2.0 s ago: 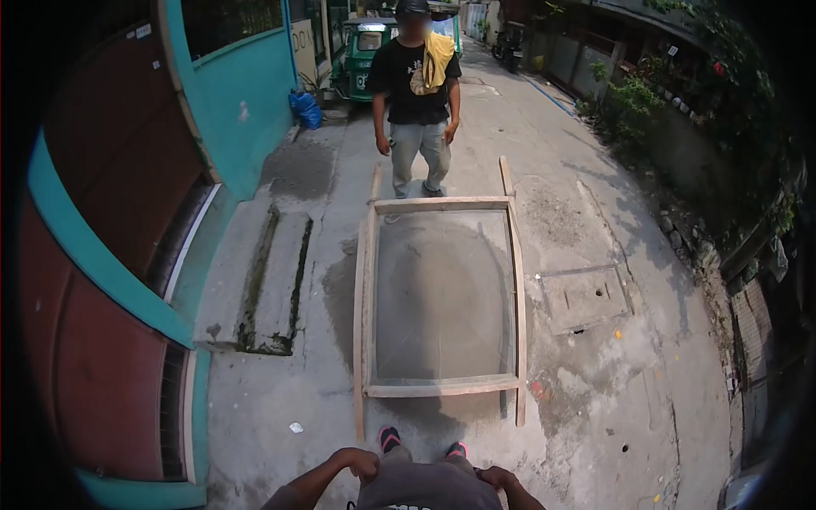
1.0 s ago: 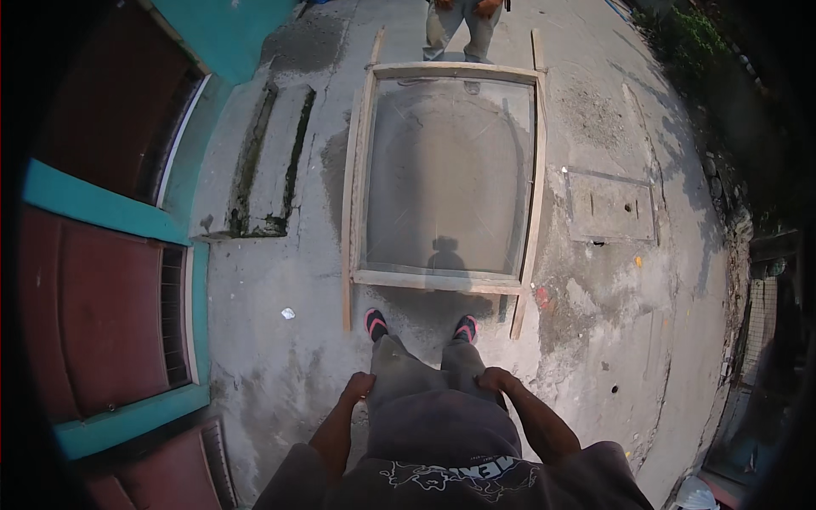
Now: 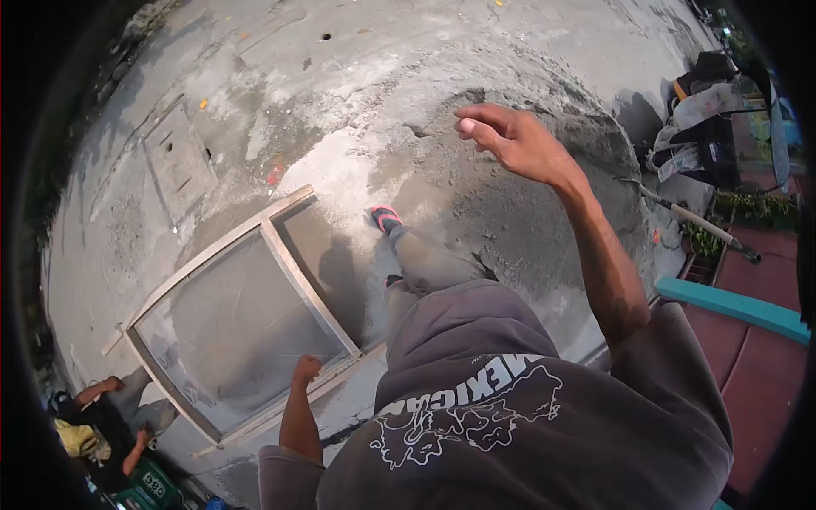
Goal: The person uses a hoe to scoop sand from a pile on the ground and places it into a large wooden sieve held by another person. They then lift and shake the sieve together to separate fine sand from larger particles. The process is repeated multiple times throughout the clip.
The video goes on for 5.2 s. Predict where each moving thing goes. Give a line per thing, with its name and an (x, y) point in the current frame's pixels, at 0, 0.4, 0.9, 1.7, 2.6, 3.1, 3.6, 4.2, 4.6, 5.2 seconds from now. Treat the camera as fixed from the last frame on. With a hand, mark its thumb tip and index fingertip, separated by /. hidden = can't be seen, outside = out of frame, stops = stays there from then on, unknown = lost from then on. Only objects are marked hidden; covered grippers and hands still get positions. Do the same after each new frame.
shovel with wooden shaft and D-grip: (689, 217) (689, 217) (682, 214) (642, 249) (655, 264) (662, 266) (679, 247) (671, 240) (651, 250) (649, 246)
left hand: (317, 360)/(320, 367) (376, 287)/(378, 287) (452, 285)/(453, 285) (440, 317)/(439, 316) (495, 377)/(492, 378) (540, 346)/(538, 340) (510, 389)/(511, 390) (527, 226)/(524, 229) (546, 255)/(543, 258) (654, 221)/(657, 233)
right hand: (472, 125)/(466, 118) (721, 215)/(722, 212) (749, 246)/(754, 252) (648, 325)/(654, 316) (665, 340)/(669, 335) (677, 324)/(676, 322) (717, 293)/(717, 293) (705, 288)/(706, 286) (674, 338)/(674, 332) (707, 343)/(712, 337)

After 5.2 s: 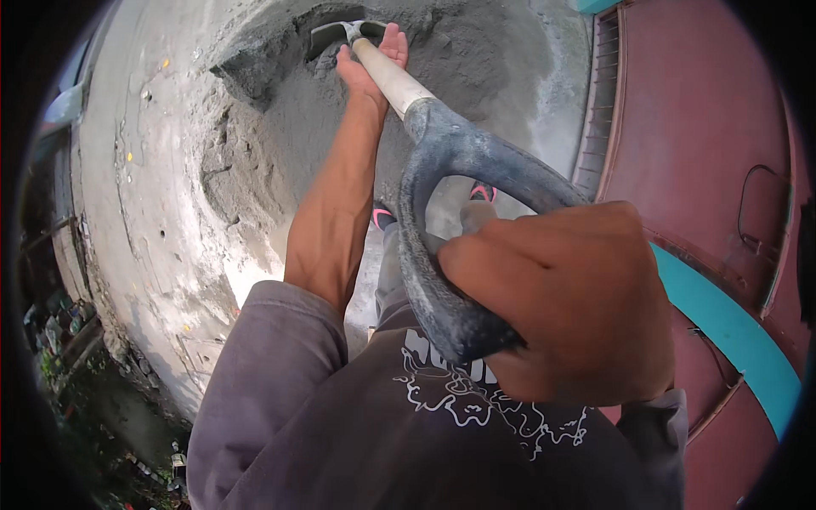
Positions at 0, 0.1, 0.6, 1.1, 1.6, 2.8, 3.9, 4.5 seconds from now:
shovel with wooden shaft and D-grip: (386, 76) (438, 65) (503, 221) (472, 201) (435, 170) (309, 308) (355, 232) (556, 298)
left hand: (347, 49)/(390, 36) (362, 30)/(410, 24) (496, 174)/(494, 183) (458, 163)/(459, 170) (418, 133)/(417, 135) (293, 313)/(296, 312) (304, 220)/(311, 226) (552, 258)/(549, 265)
right hand: (496, 308)/(505, 278) (599, 346)/(635, 323) (592, 374)/(589, 376) (570, 327)/(568, 337) (543, 287)/(543, 295) (370, 194)/(375, 197) (527, 208)/(529, 214) (596, 373)/(591, 379)

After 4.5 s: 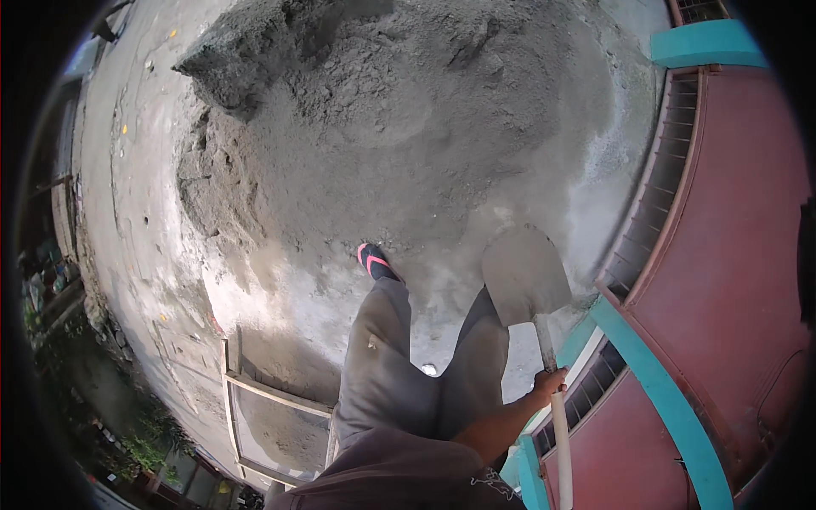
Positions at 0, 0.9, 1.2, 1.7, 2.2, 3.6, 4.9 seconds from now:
shovel with wooden shaft and D-grip: (557, 402) (441, 271) (464, 278) (439, 306) (300, 400) (555, 395) (479, 304)
left hand: (563, 361)/(559, 367) (418, 227)/(418, 233) (427, 242)/(428, 248) (383, 296)/(386, 300) (275, 398)/(281, 397) (556, 362)/(552, 367) (453, 274)/(453, 278)
right hand: (578, 478)/(572, 484) (555, 393)/(553, 401) (603, 381)/(600, 389) (630, 375)/(626, 384) (372, 396)/(378, 404) (586, 484)/(581, 490) (584, 396)/(580, 404)

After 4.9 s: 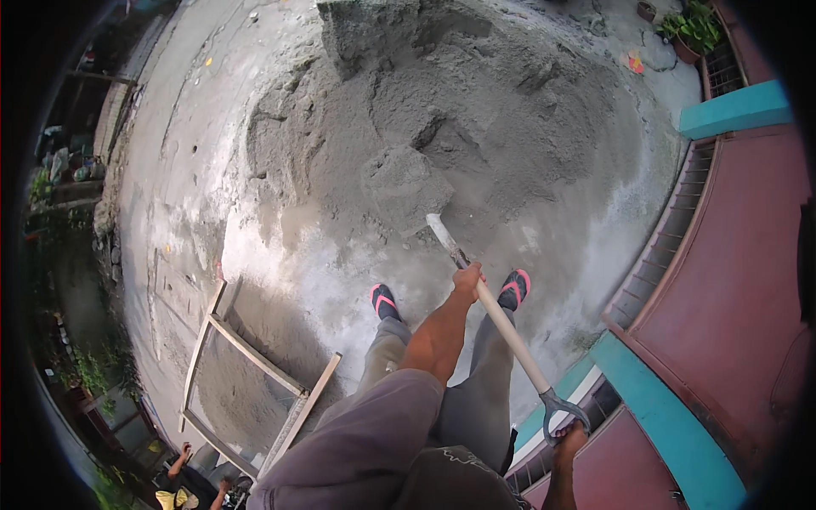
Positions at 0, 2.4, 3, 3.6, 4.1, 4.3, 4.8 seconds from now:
shovel with wooden shaft and D-grip: (492, 306) (206, 67) (223, 205) hidden hidden hidden hidden
left hand: (479, 263)/(478, 268) (250, 104)/(292, 106) (379, 396)/(380, 396) (326, 401)/(328, 398) (330, 369)/(330, 364) (324, 355)/(325, 350) (322, 363)/(331, 362)

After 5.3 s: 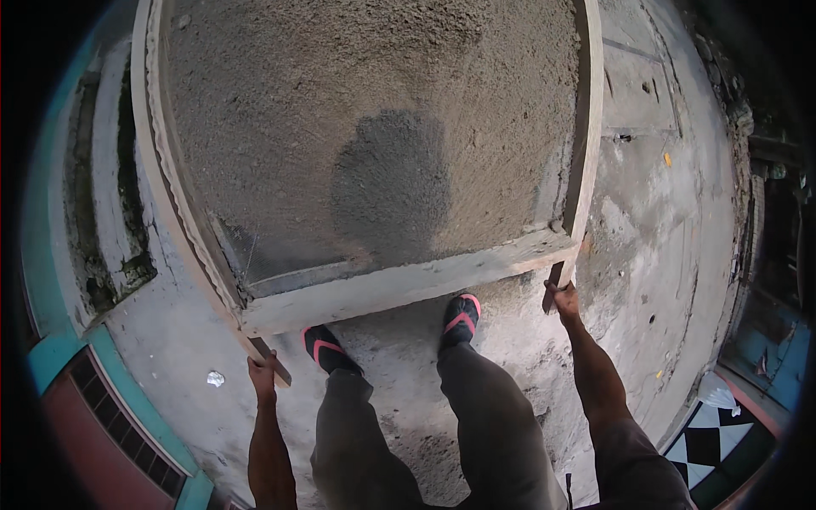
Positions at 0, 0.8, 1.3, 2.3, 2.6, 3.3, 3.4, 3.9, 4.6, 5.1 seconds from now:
wooden-framed mesh sieve: (376, 89) (364, 8) hidden hidden hidden hidden hidden hidden hidden hidden
left hand: (273, 356)/(259, 351) (267, 414)/(259, 407) (143, 444)/(146, 436) (89, 438)/(95, 430) (159, 463)/(161, 458) unknown
right hand: (545, 284)/(551, 280) (579, 318)/(580, 316) (658, 265)/(653, 271) (746, 273)/(741, 256) (687, 329)/(696, 307) (768, 223)/(761, 209) (778, 222)/(768, 208) (634, 371)/(654, 348) (670, 347)/(683, 323) (738, 263)/(737, 251)

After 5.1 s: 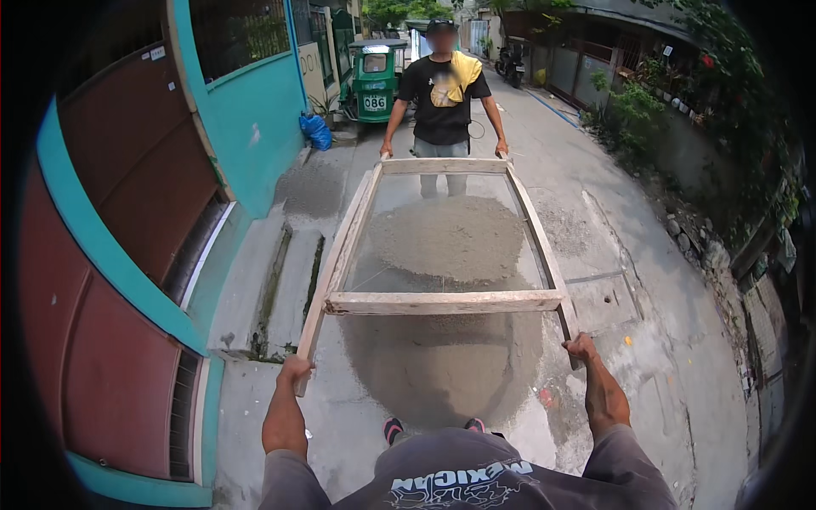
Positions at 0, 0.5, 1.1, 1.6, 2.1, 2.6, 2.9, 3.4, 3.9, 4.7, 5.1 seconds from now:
wooden-framed mesh sieve: (444, 227) (441, 264) (433, 207) (445, 267) (433, 206) (446, 271) (437, 211) (449, 269) (433, 205) (433, 214) (435, 258)
left hand: (307, 371)/(302, 373) (317, 442)/(312, 441) (302, 336)/(297, 338) (324, 452)/(321, 451) (294, 346)/(293, 347) (320, 450)/(320, 450) (292, 350)/(291, 352) (321, 458)/(323, 458) (284, 337)/(284, 340) (295, 359)/(294, 362) (315, 432)/(313, 432)
right hand: (562, 343)/(574, 343) (561, 414)/(564, 411) (572, 307)/(574, 311) (570, 421)/(568, 425) (569, 312)/(571, 315) (569, 416)/(569, 418) (568, 315)/(570, 318) (573, 419)/(575, 421) (568, 305)/(571, 309) (566, 317)/(568, 320) (569, 394)/(570, 395)

